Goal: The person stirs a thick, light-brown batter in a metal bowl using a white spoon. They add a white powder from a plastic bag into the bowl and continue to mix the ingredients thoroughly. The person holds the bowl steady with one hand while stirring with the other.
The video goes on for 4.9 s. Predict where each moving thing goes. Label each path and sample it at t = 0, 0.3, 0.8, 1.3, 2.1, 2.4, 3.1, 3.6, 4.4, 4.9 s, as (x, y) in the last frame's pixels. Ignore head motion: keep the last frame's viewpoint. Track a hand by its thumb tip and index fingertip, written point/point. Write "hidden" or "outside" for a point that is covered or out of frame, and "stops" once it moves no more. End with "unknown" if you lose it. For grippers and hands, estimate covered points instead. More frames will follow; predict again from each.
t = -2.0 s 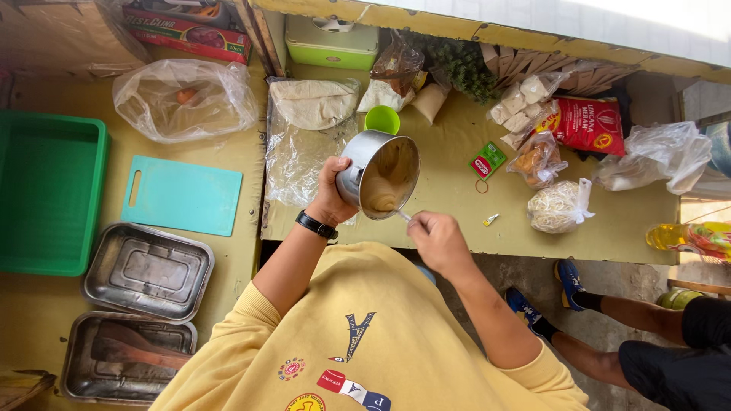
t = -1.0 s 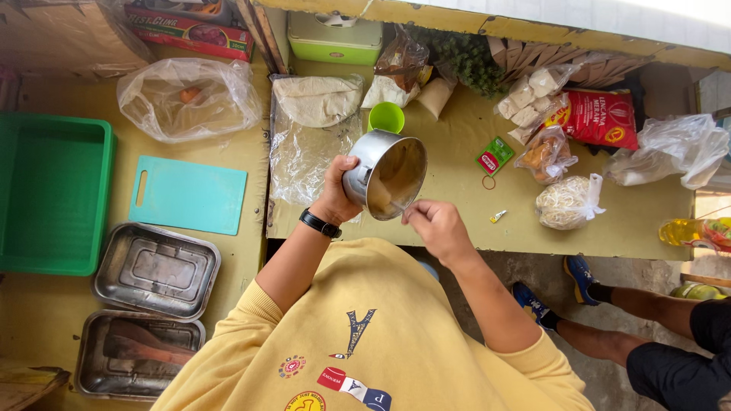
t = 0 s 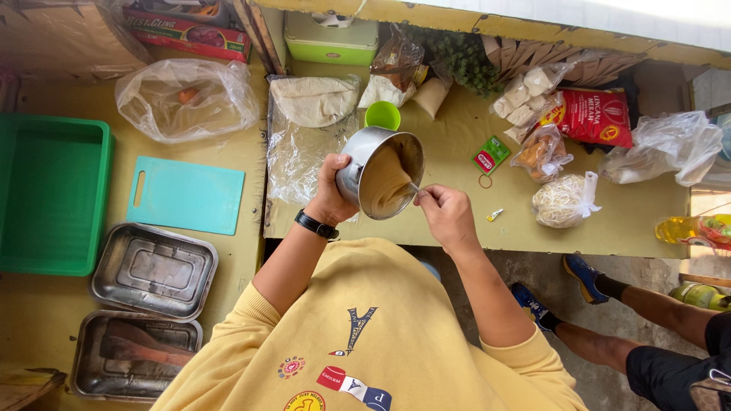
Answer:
small metal mixing pot: (382, 172) (381, 174) (387, 175) (382, 172) (381, 180) (376, 174) (390, 191) (385, 182) (374, 174) (380, 180)
pale spoon: (413, 188) (398, 207) (398, 198) (414, 180) (403, 195) (397, 212) (419, 212) (404, 180) (403, 216) (397, 217)
left hand: (342, 158)/(377, 153) (350, 158)/(378, 155) (351, 156)/(385, 154) (342, 156)/(379, 149) (347, 160)/(379, 158) (339, 155)/(374, 150) (369, 160)/(390, 168) (350, 166)/(379, 164) (336, 158)/(372, 152) (347, 162)/(378, 159)
right hand: (420, 195)/(415, 204) (405, 212)/(402, 221) (410, 207)/(405, 215) (421, 190)/(417, 198) (410, 202)/(408, 210) (409, 218)/(409, 224) (430, 219)/(435, 223) (420, 192)/(419, 202) (413, 223)/(414, 230) (409, 220)/(408, 229)

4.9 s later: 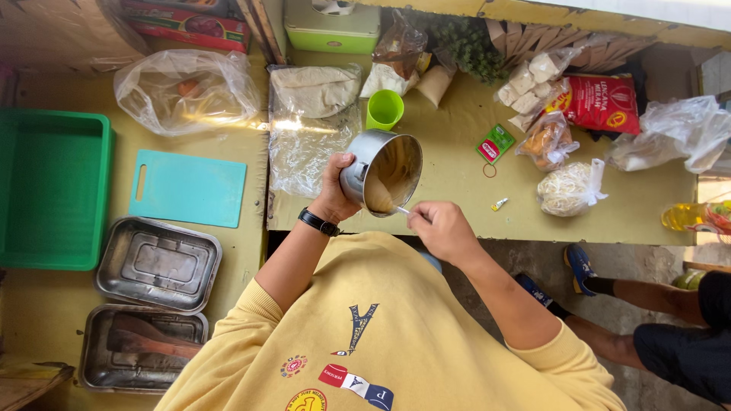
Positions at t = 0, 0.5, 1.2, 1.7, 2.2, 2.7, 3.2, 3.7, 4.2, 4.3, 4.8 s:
small metal mixing pot: (383, 172) (386, 173) (385, 171) (389, 173) (399, 179) (395, 171) (388, 162) (389, 164) (390, 172) (386, 170) (377, 171)
pale spoon: (400, 210) (407, 189) (403, 217) (402, 210) (416, 198) (435, 182) (414, 199) (402, 210) (406, 199) (426, 182) (414, 194)
left hand: (348, 154)/(380, 150) (349, 154)/(382, 151) (347, 151)/(382, 145) (353, 151)/(391, 145) (367, 156)/(400, 155) (358, 151)/(393, 146) (350, 145)/(386, 137) (354, 146)/(386, 142) (358, 151)/(390, 148) (348, 150)/(383, 142) (339, 155)/(375, 146)
right hand: (412, 213)/(412, 222) (417, 198)/(412, 207) (411, 223)/(411, 230) (412, 215)/(411, 223) (427, 204)/(424, 211) (439, 194)/(435, 204) (423, 208)/(421, 214) (413, 216)/(412, 223) (414, 205)/(413, 211) (430, 194)/(428, 201) (423, 204)/(425, 208)

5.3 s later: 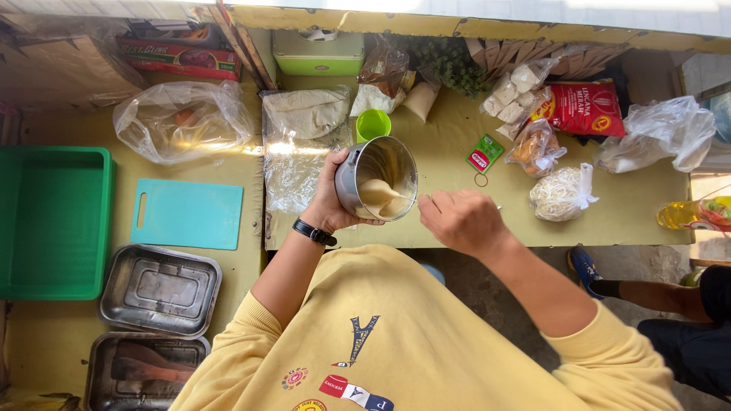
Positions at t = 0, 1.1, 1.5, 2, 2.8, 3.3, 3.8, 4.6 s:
small metal mixing pot: (378, 179) (377, 181) (400, 165) (439, 165) (429, 170) (401, 171) (384, 170) (383, 168)
pale spoon: (402, 196) (407, 209) (448, 171) (464, 191) (460, 200) (438, 178) (414, 210) (411, 202)
left hand: (342, 150)/(381, 161) (345, 157)/(377, 158) (356, 143)/(397, 138) (403, 135)/(436, 141) (403, 147)/(426, 146) (364, 148)/(399, 147) (345, 159)/(381, 151) (340, 155)/(372, 148)
right hand: (426, 207)/(429, 203) (425, 216)/(422, 221) (463, 186)/(462, 182) (493, 198)/(485, 188) (474, 212)/(472, 213) (453, 195)/(456, 202) (424, 217)/(422, 224) (421, 211)/(417, 218)

